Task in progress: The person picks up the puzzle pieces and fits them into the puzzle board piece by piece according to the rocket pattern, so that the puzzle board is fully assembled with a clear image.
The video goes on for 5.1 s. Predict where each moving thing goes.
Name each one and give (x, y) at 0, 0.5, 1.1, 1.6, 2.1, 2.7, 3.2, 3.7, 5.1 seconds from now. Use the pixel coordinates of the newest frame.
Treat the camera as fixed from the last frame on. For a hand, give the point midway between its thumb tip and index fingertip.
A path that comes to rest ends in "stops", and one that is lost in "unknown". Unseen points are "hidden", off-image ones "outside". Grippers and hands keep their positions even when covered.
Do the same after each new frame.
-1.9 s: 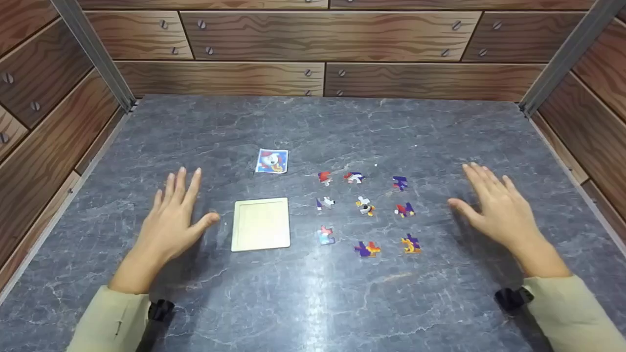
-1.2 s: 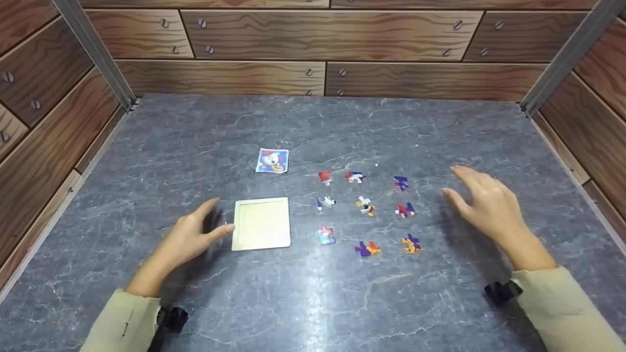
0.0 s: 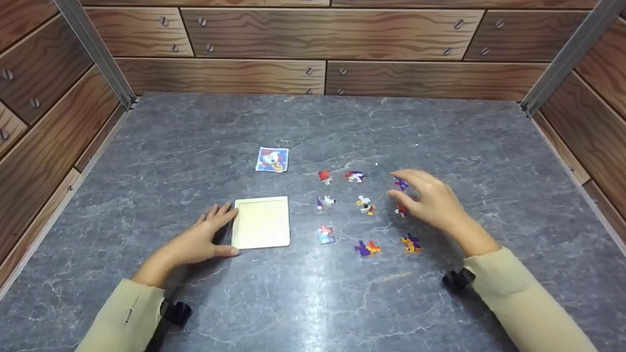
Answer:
red corner puzzle piece: (325, 176) (325, 176) (325, 176) (325, 176) (325, 176) (325, 176) (325, 176) (326, 178) (298, 179)
right hand: (398, 189) (383, 184) (361, 181) (346, 180) (339, 179) (336, 181) (334, 182) (339, 185) (311, 188)

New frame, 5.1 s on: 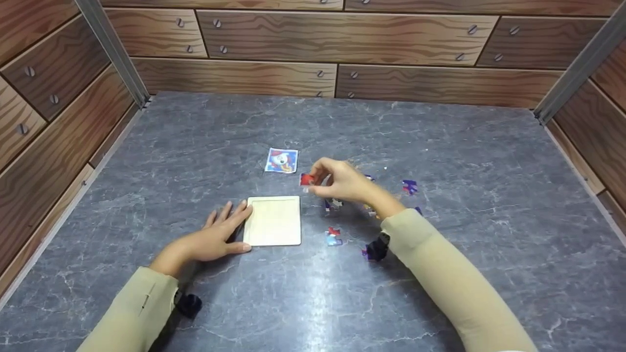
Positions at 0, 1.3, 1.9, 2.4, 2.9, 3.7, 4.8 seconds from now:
red corner puzzle piece: (307, 181) (264, 205) (260, 208) stops
right hand: (320, 190) (280, 211) (277, 213) (273, 211) (277, 204) (318, 195) (380, 186)

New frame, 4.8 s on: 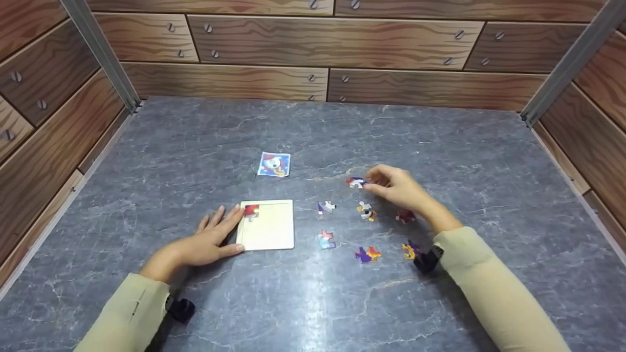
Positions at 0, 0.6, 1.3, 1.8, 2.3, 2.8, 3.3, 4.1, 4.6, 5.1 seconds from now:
red, white and purple puzzle piece: (356, 182) (356, 182) (355, 184) (355, 185) (357, 181) (356, 179) (350, 183) (317, 196) (298, 202) (280, 206)
right hand: (372, 188) (371, 189) (367, 191) (367, 192) (369, 189) (369, 188) (361, 192) (331, 204) (313, 209) (296, 213)

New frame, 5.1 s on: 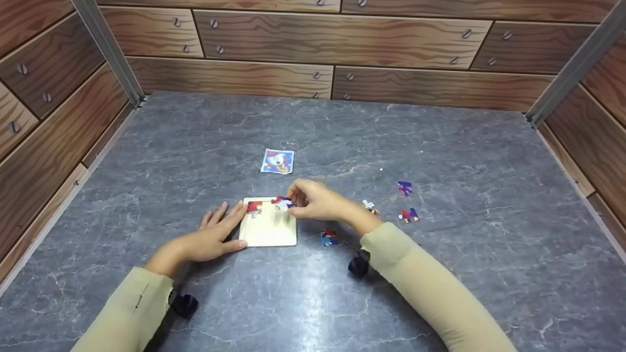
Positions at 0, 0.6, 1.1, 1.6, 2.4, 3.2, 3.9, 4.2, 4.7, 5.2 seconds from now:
red, white and purple puzzle piece: (283, 203) (271, 207) stops
right hand: (299, 210) (288, 214) (288, 211) (282, 212) (287, 210) (322, 206) (366, 196) (385, 191) (406, 183) (415, 186)

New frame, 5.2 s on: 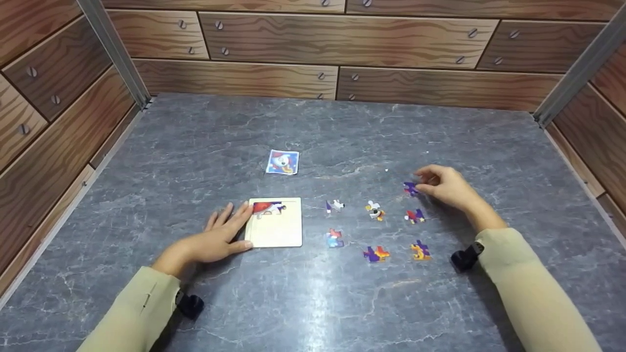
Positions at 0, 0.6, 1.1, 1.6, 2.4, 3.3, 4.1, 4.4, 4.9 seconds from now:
purple corner puzzle piece: (411, 188) (411, 188) (411, 188) (412, 184) (406, 180) (374, 189) (335, 205) (321, 208) (303, 210)
right hand: (421, 186) (419, 193) (421, 196) (423, 191) (415, 189) (384, 198) (349, 213) (335, 215) (316, 216)

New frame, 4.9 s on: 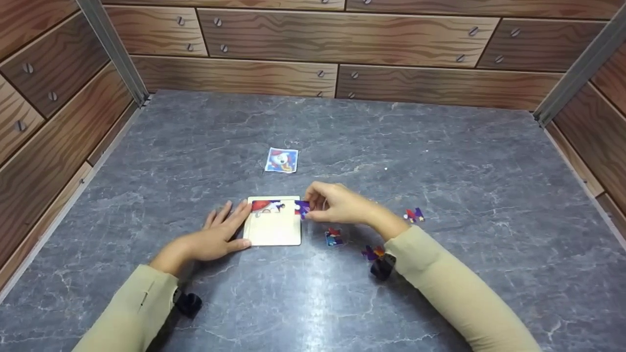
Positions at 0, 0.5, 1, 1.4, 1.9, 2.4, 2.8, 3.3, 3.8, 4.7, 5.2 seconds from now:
purple corner puzzle piece: (302, 208) (294, 211) (291, 209) stops
right hand: (315, 214) (308, 216) (306, 214) (302, 211) (300, 211) (302, 209) (309, 209) (330, 204) (345, 198) (344, 207) (346, 209)

